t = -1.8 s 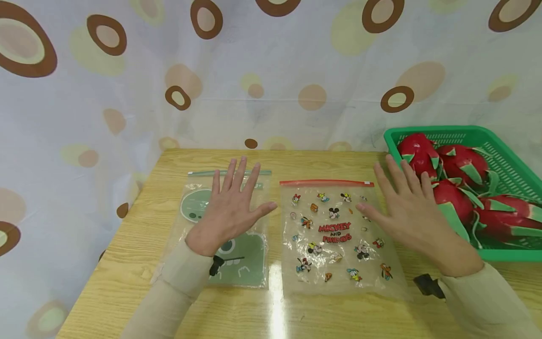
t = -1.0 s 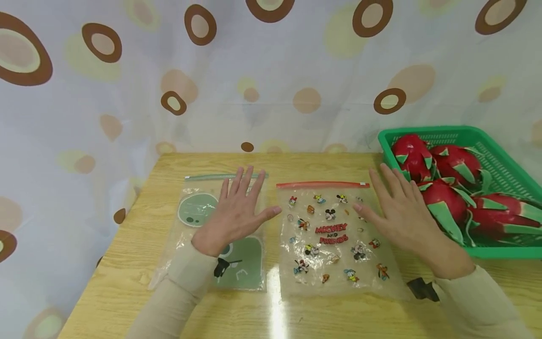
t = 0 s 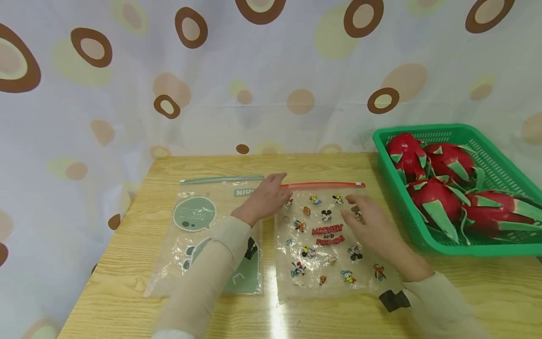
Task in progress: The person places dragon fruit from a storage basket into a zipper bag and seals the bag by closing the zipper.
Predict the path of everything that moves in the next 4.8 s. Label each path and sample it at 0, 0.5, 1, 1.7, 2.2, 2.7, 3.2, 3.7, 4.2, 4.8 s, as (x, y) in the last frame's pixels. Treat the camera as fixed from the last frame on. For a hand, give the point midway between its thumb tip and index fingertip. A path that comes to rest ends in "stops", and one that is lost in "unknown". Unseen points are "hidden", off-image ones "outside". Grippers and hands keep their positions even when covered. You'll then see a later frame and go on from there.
clear Mickey Mouse bag with red zipper: (328, 238) (332, 241) (336, 247) (342, 257) (345, 261) (342, 249) (320, 227) (304, 193) (316, 211) (326, 211)
left hand: (294, 181) (292, 188) (292, 194) (307, 210) (318, 214) (321, 202) (296, 183) (276, 166) (306, 187) (305, 185)
right hand: (347, 203) (337, 214) (337, 218) (328, 222) (316, 217) (318, 208) (308, 205) (339, 186) (326, 195) (343, 212)

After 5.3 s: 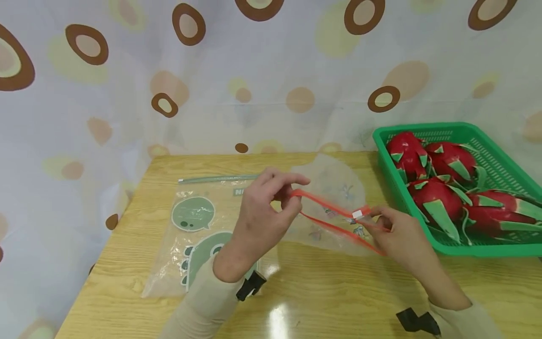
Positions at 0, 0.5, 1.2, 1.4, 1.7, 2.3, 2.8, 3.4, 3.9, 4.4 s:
clear Mickey Mouse bag with red zipper: (329, 205) (335, 215) (339, 202) (341, 200) (341, 203) (341, 202) (337, 207) (334, 216) stops
left hand: (306, 189) (331, 213) (310, 212) (308, 215) (313, 211) (322, 201) (322, 189) (330, 193) stops
right hand: (363, 218) (361, 221) (389, 202) (393, 204) (383, 206) (370, 199) (372, 199) (375, 194) (416, 187) (434, 192)

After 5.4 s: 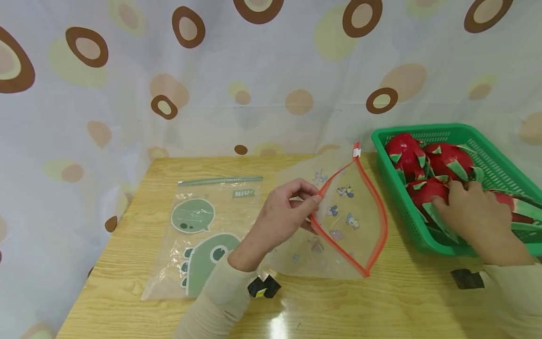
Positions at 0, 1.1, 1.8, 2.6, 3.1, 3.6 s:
red dragon fruit: (436, 202) (438, 198) (449, 190) (442, 178) (416, 177) (377, 197)
right hand: (441, 195) (437, 190) (456, 180) (457, 168) (437, 172) (400, 186)

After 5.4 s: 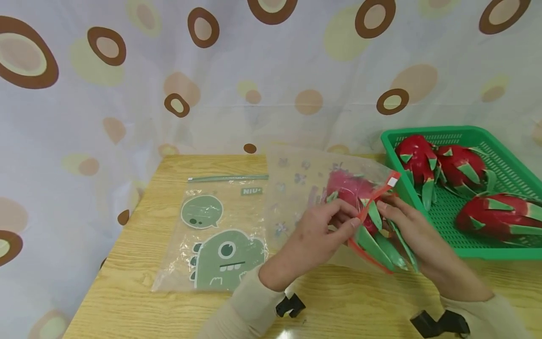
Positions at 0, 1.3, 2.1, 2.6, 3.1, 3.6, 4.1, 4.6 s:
clear Mickey Mouse bag with red zipper: (330, 202) (345, 208) (342, 206) (343, 208) (335, 203) (338, 188) (343, 175) (341, 190)
red dragon fruit: (356, 202) (339, 194) (313, 205) (316, 207) (319, 210) (333, 204) (339, 191) (336, 205)
left hand: (363, 220) (382, 235) (358, 208) (343, 196) (328, 177) (306, 147) (300, 135) (308, 150)

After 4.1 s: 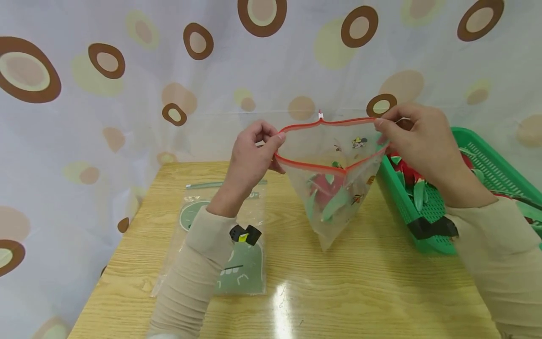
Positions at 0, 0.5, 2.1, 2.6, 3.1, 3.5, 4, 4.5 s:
clear Mickey Mouse bag with red zipper: (332, 177) (331, 191) (346, 203) (342, 203) (337, 201) stops
red dragon fruit: (329, 192) (327, 206) hidden (335, 218) (332, 215) (329, 217) (331, 214) (338, 206)
left hand: (290, 140) (299, 154) (319, 166) (316, 167) (311, 167) (308, 166) (309, 165) (313, 166)
right hand: (379, 129) (370, 149) unknown

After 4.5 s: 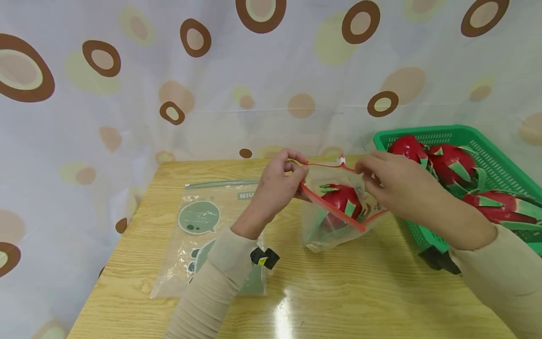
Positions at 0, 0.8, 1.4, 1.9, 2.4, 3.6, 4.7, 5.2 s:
clear Mickey Mouse bag with red zipper: (338, 202) (341, 193) (341, 201) (349, 202) (348, 204) (343, 205) (347, 204) (348, 204)
red dragon fruit: (494, 212) (494, 212) (494, 212) (494, 212) (494, 212) (481, 213) (457, 194) (455, 177)
right hand: (362, 180) (391, 157) (385, 152) (413, 154) (471, 159) (487, 211) (456, 193) (448, 174)

